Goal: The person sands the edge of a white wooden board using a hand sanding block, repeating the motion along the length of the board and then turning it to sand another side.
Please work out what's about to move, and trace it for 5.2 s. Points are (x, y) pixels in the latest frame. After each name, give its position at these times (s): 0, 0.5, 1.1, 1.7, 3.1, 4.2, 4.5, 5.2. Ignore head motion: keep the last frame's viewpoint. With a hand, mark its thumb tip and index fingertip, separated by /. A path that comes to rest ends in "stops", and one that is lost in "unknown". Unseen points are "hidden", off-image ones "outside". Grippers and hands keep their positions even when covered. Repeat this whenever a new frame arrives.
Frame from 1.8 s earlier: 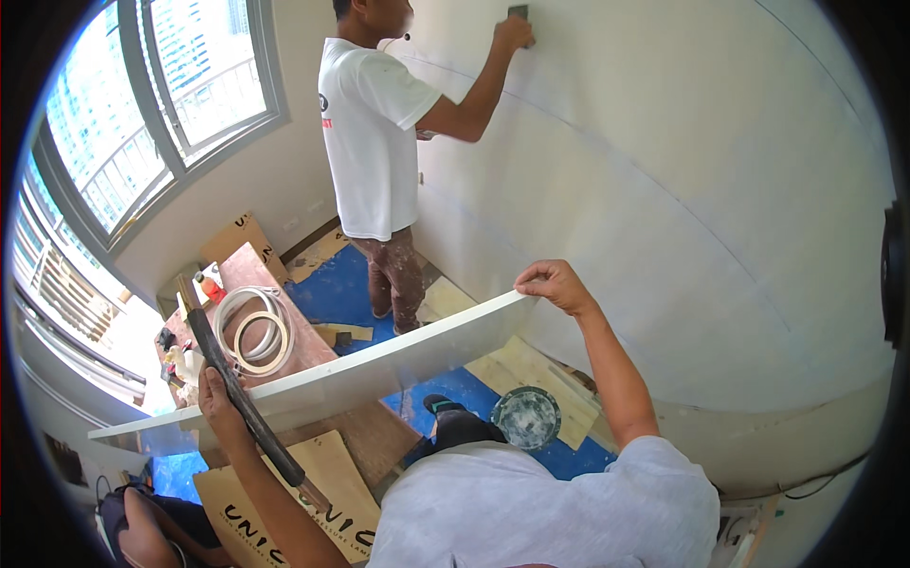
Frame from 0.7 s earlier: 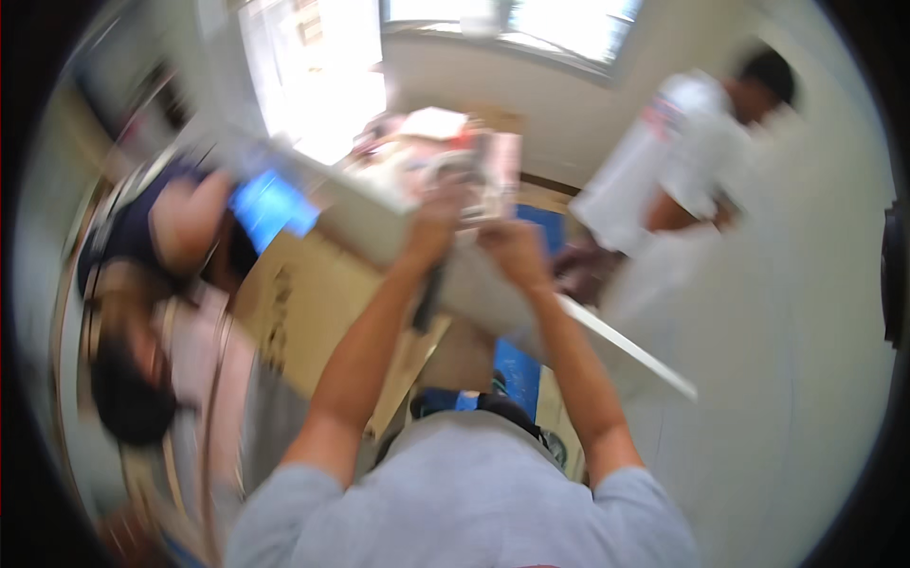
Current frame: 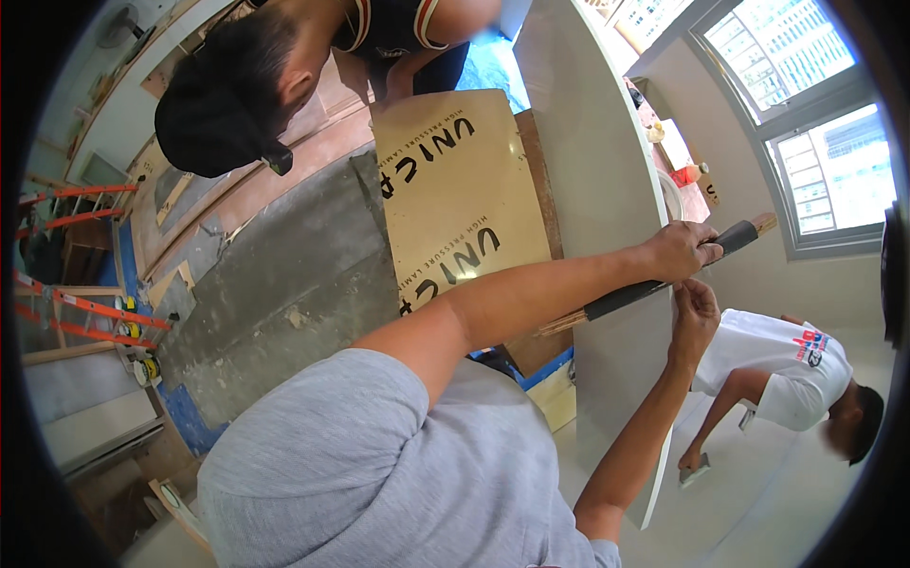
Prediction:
long white wooden board: (611, 234) (610, 223) (617, 279) (606, 195) (603, 247) (619, 233) (609, 237) (604, 218)
sandpaper-wrapped wooden sanding stick: (661, 277) (659, 263) (644, 235) (534, 268) (489, 257) (591, 124) (606, 171) (536, 53)
left hand: (718, 252)/(711, 237) (711, 235)/(705, 222) (682, 208)/(687, 207) (570, 248)/(579, 229) (508, 235)/(512, 211) (584, 137)/(612, 109) (595, 188)/(620, 164) (557, 69)/(555, 57)
right hand: (679, 281)/(682, 281) (675, 269)/(679, 266) (643, 258)/(658, 247) (643, 265)/(661, 248) (634, 323)/(652, 305) (598, 258)/(609, 202) (584, 287)/(592, 237) (577, 297)/(585, 237)

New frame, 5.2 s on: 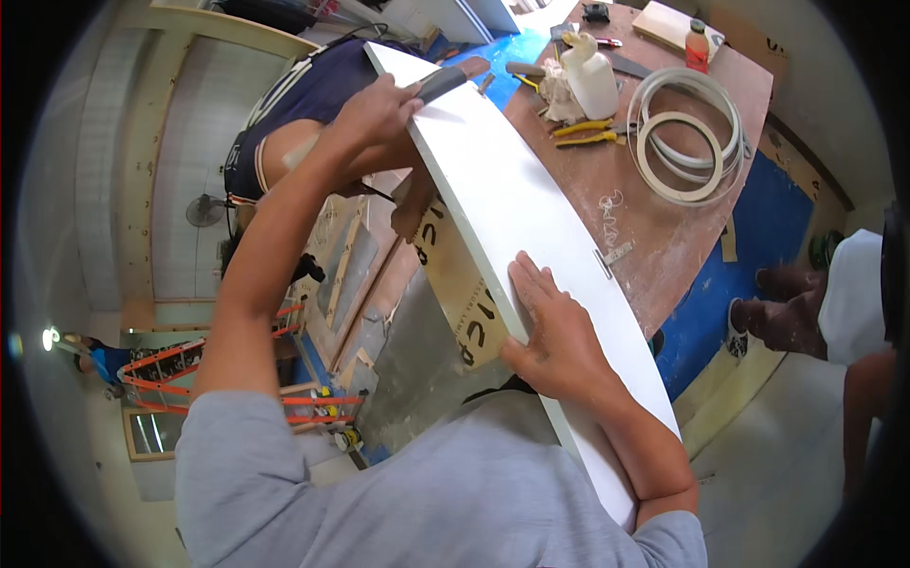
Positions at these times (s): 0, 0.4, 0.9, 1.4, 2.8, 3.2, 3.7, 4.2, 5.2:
long white wooden board: (533, 227) (549, 207) (548, 195) (548, 204) (571, 219) (557, 206) (542, 200) (562, 206) (567, 202)
sandpaper-wrapped wooden sanding stick: (387, 111) (410, 195) (412, 83) (412, 83) (420, 175) (401, 56) (391, 66) (415, 124) (432, 114)
left hand: (414, 103)/(415, 87) (451, 201)/(485, 160) (444, 95)/(458, 73) (474, 90)/(483, 78) (461, 177)/(494, 147) (445, 57)/(453, 43) (431, 67)/(438, 52) (451, 143)/(471, 119) (457, 125)/(481, 89)
right hand: (509, 345)/(518, 263) (546, 328)/(555, 233) (542, 322)/(544, 229) (537, 327)/(538, 231) (546, 319)/(545, 238) (540, 321)/(535, 243) (525, 329)/(522, 247) (536, 325)/(532, 244) (543, 315)/(537, 233)

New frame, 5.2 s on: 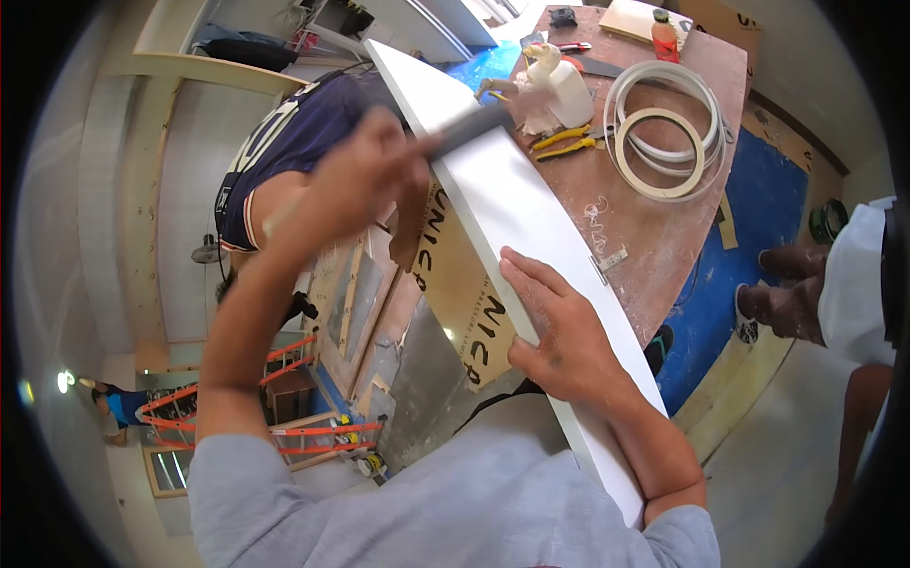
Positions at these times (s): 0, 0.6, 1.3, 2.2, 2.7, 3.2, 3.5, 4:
long white wooden board: (526, 227) (529, 236) (540, 241) (532, 247) (536, 263) (526, 248) (525, 255) (529, 258)
sandpaper-wrapped wooden sanding stick: (384, 163) (347, 127) (361, 190) (369, 190) (365, 267) (346, 221) (348, 176) (399, 295)
left hand: (410, 170)/(426, 129) (385, 139)/(406, 113) (404, 188)/(432, 164) (418, 203)/(429, 180) (421, 272)/(448, 237) (402, 222)/(431, 190) (406, 188)/(416, 167) (428, 292)/(454, 244)
right hand: (519, 342)/(501, 264) (513, 345)/(503, 282) (518, 341)/(524, 306) (514, 347)/(517, 310) (510, 347)/(514, 311) (510, 346)/(514, 310) (505, 355)/(507, 318) (509, 350)/(514, 312)

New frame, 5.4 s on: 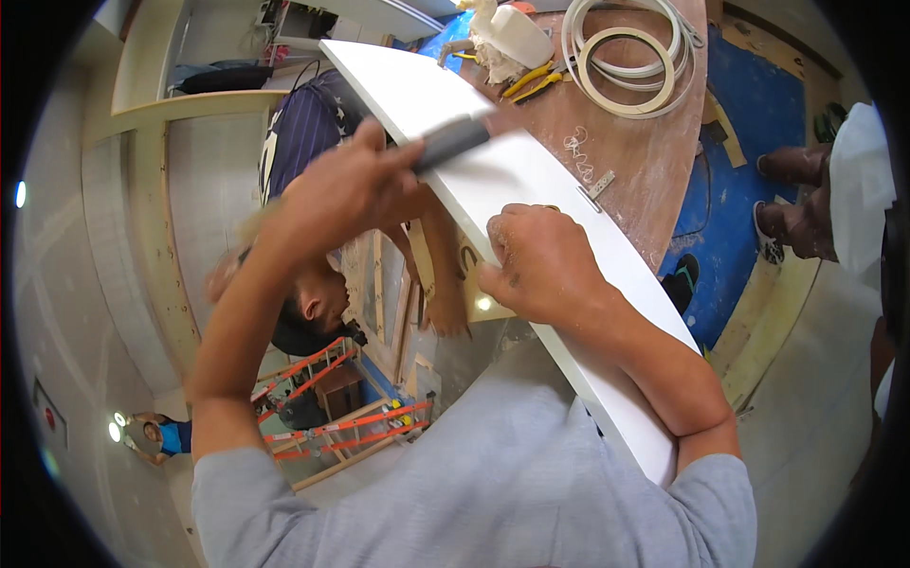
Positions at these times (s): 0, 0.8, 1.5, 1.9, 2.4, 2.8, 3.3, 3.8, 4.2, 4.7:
long white wooden board: (526, 196) (514, 203) (510, 211) (525, 206) (533, 215) (515, 207) (504, 201) (495, 200) (485, 190) (496, 206)
sandpaper-wrapped wooden sanding stick: (355, 182) (325, 131) (342, 151) (367, 195) (381, 239) (309, 117) (339, 139) (370, 220) (321, 118) (318, 148)
left hand: (398, 191)/(412, 152) (386, 120)/(394, 99) (408, 139)/(419, 120) (412, 199)/(428, 164) (425, 238)/(440, 195) (354, 108)/(362, 94) (377, 140)/(386, 124) (396, 212)/(412, 174) (360, 108)/(365, 98) (374, 131)/(379, 114)
right hand: (490, 269)/(514, 262) (490, 278)/(506, 270) (486, 285)/(495, 278) (487, 283)/(504, 275) (482, 283)/(501, 276) (479, 297)/(495, 289) (488, 298)/(501, 293) (488, 292)/(507, 287) (491, 293)/(507, 288) (487, 289)/(498, 278)

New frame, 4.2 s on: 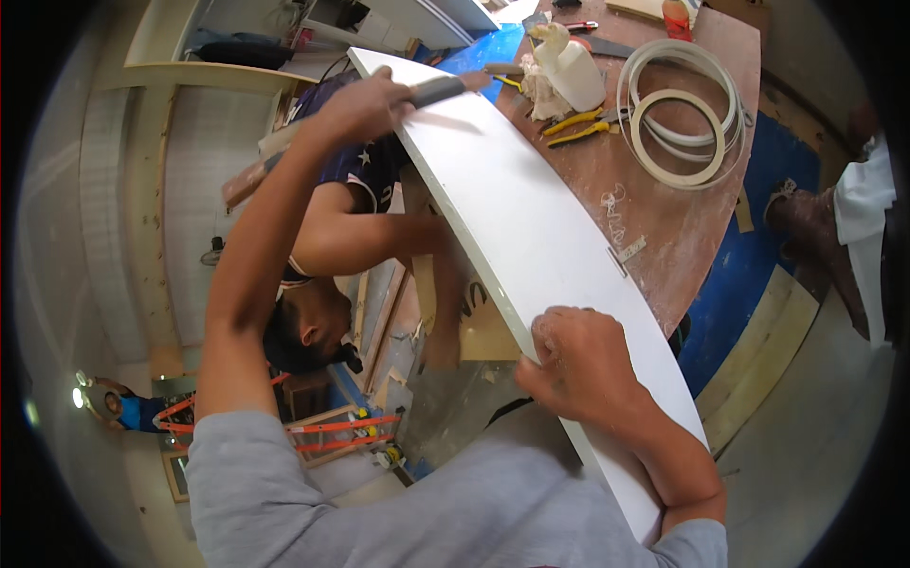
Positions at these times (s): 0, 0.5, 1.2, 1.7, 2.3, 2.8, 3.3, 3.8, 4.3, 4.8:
long white wooden board: (540, 248) (548, 269) (576, 300) (591, 321) (598, 338) (607, 315) (593, 299) (591, 298) (588, 302) (589, 307)
sandpaper-wrapped wooden sanding stick: (355, 116) (350, 153) (359, 211) (402, 231) (440, 313) (451, 357) (456, 368) (400, 243) (393, 244) (376, 165)
left hand: (403, 115)/(409, 104) (419, 148)/(426, 129) (416, 200)/(434, 163) (467, 244)/(485, 206) (488, 329)/(524, 287) (483, 370)/(519, 325) (496, 380)/(535, 337) (452, 249)/(468, 214) (451, 254)/(473, 211) (445, 169)/(461, 143)
right hand: (529, 361)/(545, 357) (524, 355)/(534, 343) (572, 425)/(582, 340) (586, 439)/(584, 399) (580, 439)/(590, 423) (579, 437)/(587, 431) (584, 438)/(592, 433) (579, 437)/(595, 437) (583, 439)/(592, 432) (583, 437)/(599, 431)

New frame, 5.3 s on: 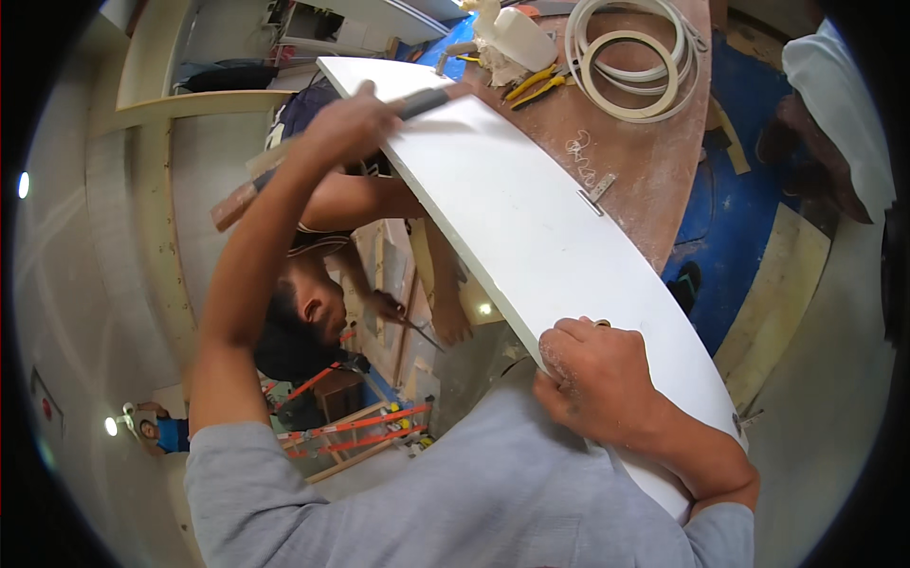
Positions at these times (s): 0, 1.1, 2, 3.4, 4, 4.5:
long white wooden board: (533, 227) (497, 191) (535, 198) (537, 208) stops
sandpaper-wrapped wooden sanding stick: (341, 135) (322, 149) (362, 203) (390, 234) (362, 226) (381, 252)
left hand: (393, 128)/(401, 106) (376, 141)/(384, 127) (407, 193)/(425, 152) (424, 237)/(441, 197) (403, 219)/(427, 183) (408, 263)/(432, 211)
right hand: (552, 375)/(551, 354) (489, 280)/(479, 255) (485, 266)/(491, 264) (486, 273)/(492, 268) (477, 272)/(489, 270) (482, 267)/(493, 263)

